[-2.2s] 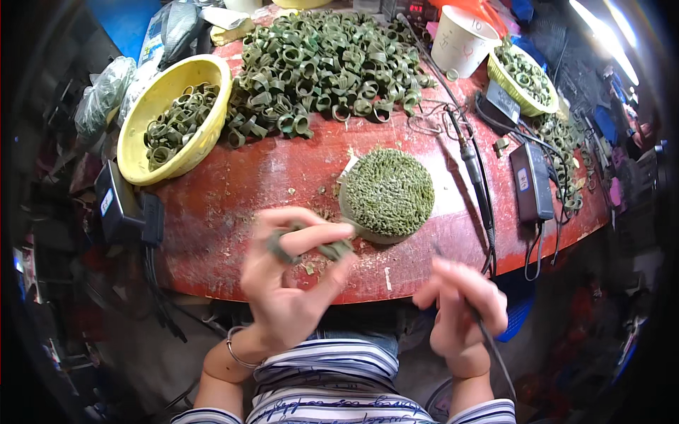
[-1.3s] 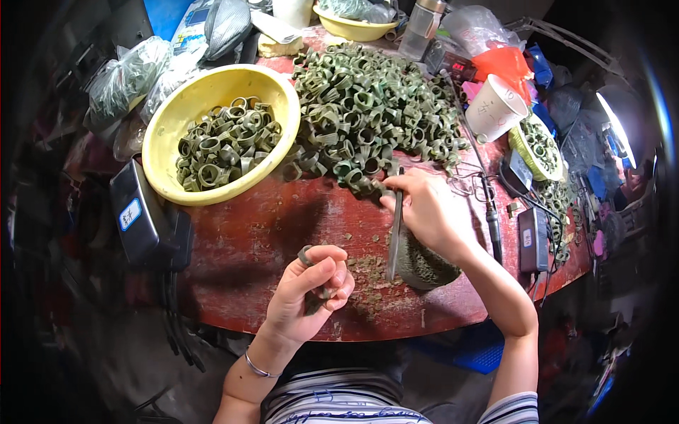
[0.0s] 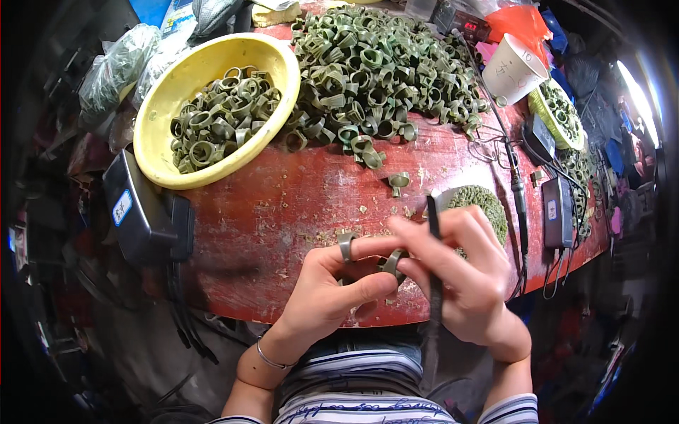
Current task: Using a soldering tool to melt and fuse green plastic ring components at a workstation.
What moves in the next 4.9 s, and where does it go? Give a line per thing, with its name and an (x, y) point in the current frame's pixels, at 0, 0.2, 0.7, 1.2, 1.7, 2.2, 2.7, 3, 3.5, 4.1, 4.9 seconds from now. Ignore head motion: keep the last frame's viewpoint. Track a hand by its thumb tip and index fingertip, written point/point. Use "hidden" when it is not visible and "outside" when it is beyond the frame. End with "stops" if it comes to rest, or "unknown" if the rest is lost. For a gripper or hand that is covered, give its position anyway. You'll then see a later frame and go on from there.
thin dark metal blade tool: (434, 288) (508, 316) (502, 297) (507, 296) (507, 292) (418, 234) (439, 295) (488, 288) (490, 279) (486, 269) (441, 239)
bunch of green plastic rings: (346, 280) (347, 285) (373, 287) (366, 291) (371, 298) (343, 274) (345, 271) (347, 264) (348, 263) (352, 268) (332, 252)
green plastic ring: (394, 265) (397, 270) (426, 272) (416, 274) (421, 280) hidden hidden hidden hidden hidden hidden
green plastic ring: (398, 183) (398, 183) (398, 183) (398, 183) (398, 183) (399, 184) (394, 266) (391, 268) (394, 268) (400, 270) hidden
green plastic ring: (373, 159) (373, 159) (373, 159) (373, 159) (373, 159) (373, 159) (373, 159) (373, 159) (373, 159) (373, 159) (403, 213)
left hand: (389, 278)/(398, 236) (403, 293)/(403, 249) (430, 300)/(422, 254) (419, 302)/(422, 257) (425, 306)/(432, 257) (360, 247)/(372, 230) (394, 282)/(393, 234) (391, 279)/(394, 236) (394, 278)/(397, 235) (406, 286)/(398, 242) (361, 244)/(364, 222)
right hand: (413, 259)/(408, 221) (448, 295)/(449, 260) (466, 296)/(460, 279) (499, 301)/(476, 282) (480, 292)/(466, 279) (420, 192)/(414, 176) (396, 274)/(403, 255) (455, 267)/(448, 233) (450, 279)/(437, 264) (461, 262)/(443, 254) (424, 202)/(415, 190)

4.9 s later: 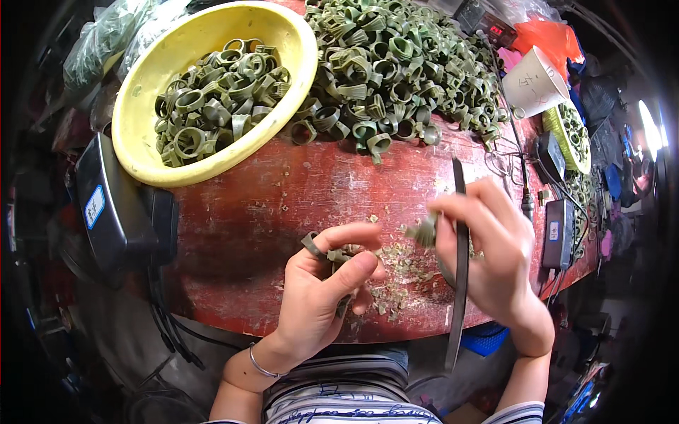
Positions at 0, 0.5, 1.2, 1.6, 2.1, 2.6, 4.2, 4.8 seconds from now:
thin dark metal blade tool: (462, 265) (513, 332) (503, 319) (506, 320) (499, 323) (512, 307) (488, 341) (447, 198)
bunch of green plastic rings: (341, 270) (372, 290) (369, 287) (373, 288) (369, 289) (361, 288) (365, 293) (350, 277)
green plastic ring: (423, 232) (417, 290) (410, 287) (413, 289) (409, 283) (408, 282) (403, 282) (387, 270)
left hand: (375, 264)/(378, 238) (409, 313)/(412, 267) (409, 309)/(414, 259) (408, 306)/(408, 262) (415, 307)/(415, 265) (414, 306)/(414, 265) (413, 303)/(412, 259) (396, 287)/(399, 248)
right hand: (446, 221)/(441, 208) (482, 340)/(464, 295) (462, 313)/(460, 293) (463, 313)/(462, 296) (469, 325)/(454, 306) (485, 309)/(469, 283) (417, 329)/(427, 298) (408, 159)/(404, 141)

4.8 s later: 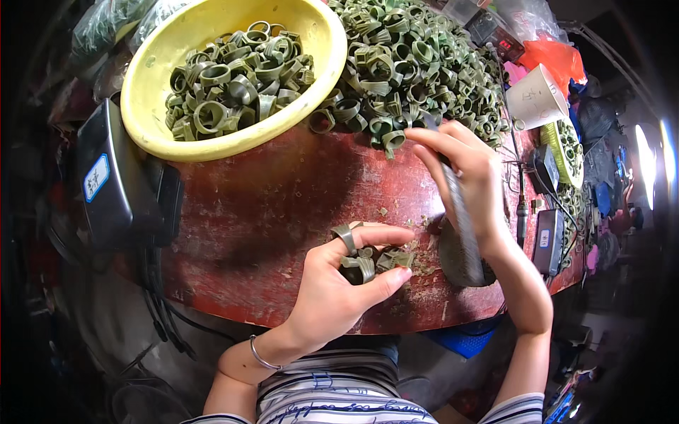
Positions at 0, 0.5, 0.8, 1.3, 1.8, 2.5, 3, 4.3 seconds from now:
thin dark metal blade tool: (454, 196) (455, 257) (469, 275) (440, 273) (475, 305) (503, 319) (488, 313) (465, 321)
bunch of green plastic rings: (360, 266) (357, 277) (356, 275) (356, 257) (363, 291) (377, 285) (374, 283) (378, 288)
green plastic ring: (394, 140) (419, 218) (416, 224) (417, 227) (434, 276) (421, 282) stops
left hand: (404, 277)/(408, 240) (400, 279)/(407, 234) (398, 272)/(407, 222) (384, 261)/(392, 223) (420, 300)/(431, 252) (418, 309)/(433, 260) (415, 311)/(424, 266) (422, 309)/(429, 264)
right hand: (421, 156)/(417, 139) (422, 227)/(428, 212) (432, 253)/(437, 226) (422, 247)/(431, 231) (419, 299)/(440, 291) (480, 321)/(458, 290) (454, 310)/(449, 290) (426, 304)/(433, 291)

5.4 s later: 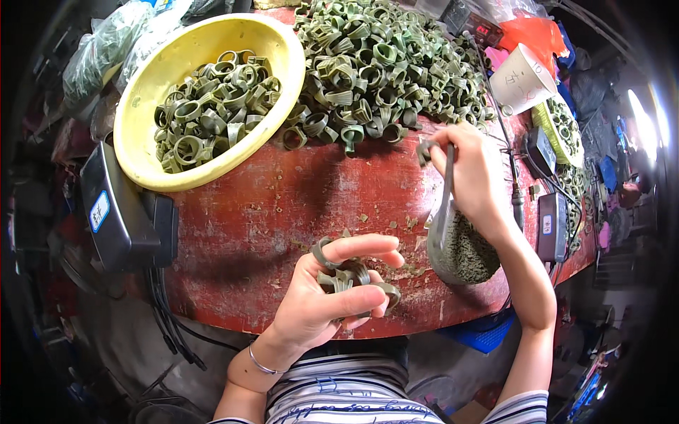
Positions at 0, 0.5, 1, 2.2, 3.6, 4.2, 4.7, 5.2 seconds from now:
thin dark metal blade tool: (446, 201) (457, 313) (473, 309) (453, 313) (472, 309) (461, 331) (475, 304) (477, 298)
bunch of green plastic rings: (345, 279) (354, 297) (347, 289) (347, 290) (353, 290) stops
green plastic ring: (425, 152) (402, 284) (397, 280) (398, 280) (401, 284) (403, 289) (402, 282) (399, 284)
left hand: (382, 299)/(384, 233) (403, 296)/(408, 253) (398, 304)/(398, 259) (400, 302)/(394, 247) (405, 303)/(397, 270) (400, 301)/(401, 277) (402, 300)/(401, 272) (404, 295)/(398, 273)
right hand: (432, 152)/(440, 152) (384, 297)/(420, 285) (426, 283)/(438, 246) (407, 304)/(412, 281) (422, 310)/(416, 292) (405, 315)/(429, 290) (431, 303)/(430, 287) (439, 296)/(430, 283)

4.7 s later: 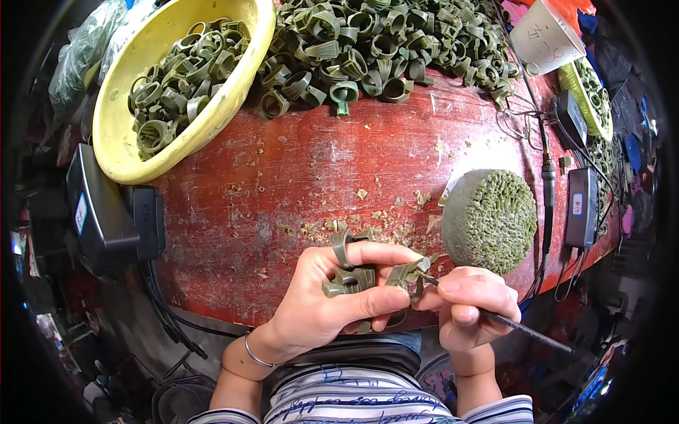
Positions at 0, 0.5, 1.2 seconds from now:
thin dark metal blade tool: (493, 315) (497, 307) (503, 295)
right hand: (440, 308)/(440, 288) (450, 302)/(440, 282) (452, 293)/(432, 282)

